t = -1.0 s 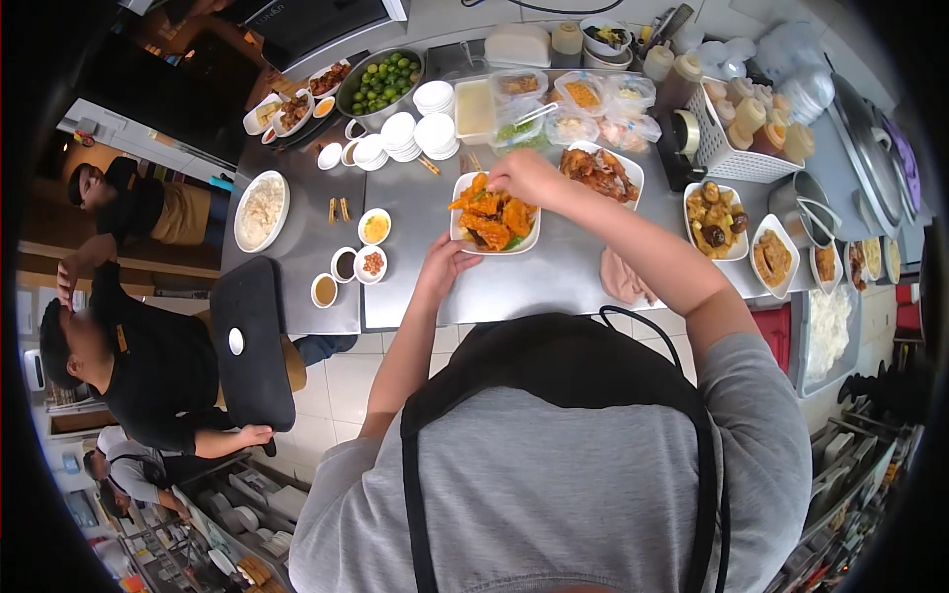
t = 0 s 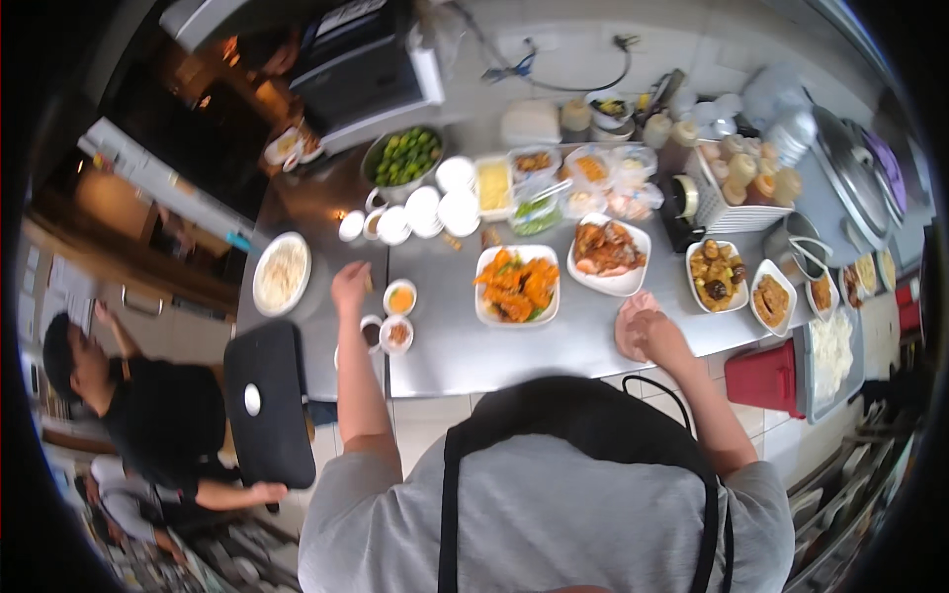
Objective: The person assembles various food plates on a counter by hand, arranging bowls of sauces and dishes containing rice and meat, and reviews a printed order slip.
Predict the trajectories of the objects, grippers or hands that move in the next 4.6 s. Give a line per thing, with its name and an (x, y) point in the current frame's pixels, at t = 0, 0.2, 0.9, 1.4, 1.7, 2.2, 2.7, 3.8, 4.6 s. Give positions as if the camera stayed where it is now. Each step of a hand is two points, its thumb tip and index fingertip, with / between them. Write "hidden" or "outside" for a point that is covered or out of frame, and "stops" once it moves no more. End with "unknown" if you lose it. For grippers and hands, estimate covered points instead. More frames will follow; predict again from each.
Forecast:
pink cleaning cloth: (636, 325) (639, 333) (614, 369) (650, 322) (549, 398) (569, 357) (464, 337) (485, 345) (619, 337)
small white cup of light brown sauce: (348, 357) (348, 357) (348, 357) (348, 357) (348, 352) (350, 362) (338, 319) (374, 272) (374, 272)
pair of wooden clothespins: (366, 282) (363, 280) (387, 261) (474, 241) stops
left hand: (368, 267)/(359, 265) (361, 275)/(344, 276) (390, 264)/(388, 262) (439, 254)/(421, 240) (361, 339)/(340, 331) (366, 372)/(339, 343) (350, 327)/(336, 297) (354, 206)/(354, 214) (412, 305)/(415, 294)
right hand: (636, 337)/(630, 327) (641, 352)/(636, 341) (628, 367)/(623, 361) (644, 331)/(645, 313) (561, 389)/(552, 385) (569, 374)/(562, 364) (469, 347)/(465, 340) (486, 359)/(482, 343) (619, 344)/(625, 345)

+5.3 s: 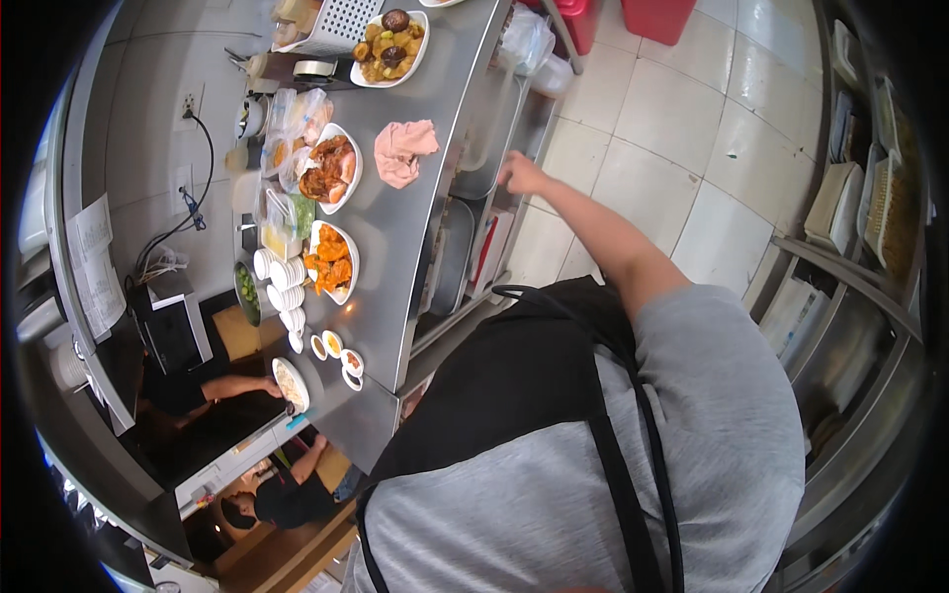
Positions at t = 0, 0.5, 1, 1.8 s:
left hand: (439, 381)/(436, 378) (444, 394)/(440, 392) (448, 383)/(443, 381) (382, 330)/(393, 322)
right hand: (507, 177)/(500, 173) (473, 142)/(473, 139) (445, 200)/(441, 197) (420, 187)/(419, 180)

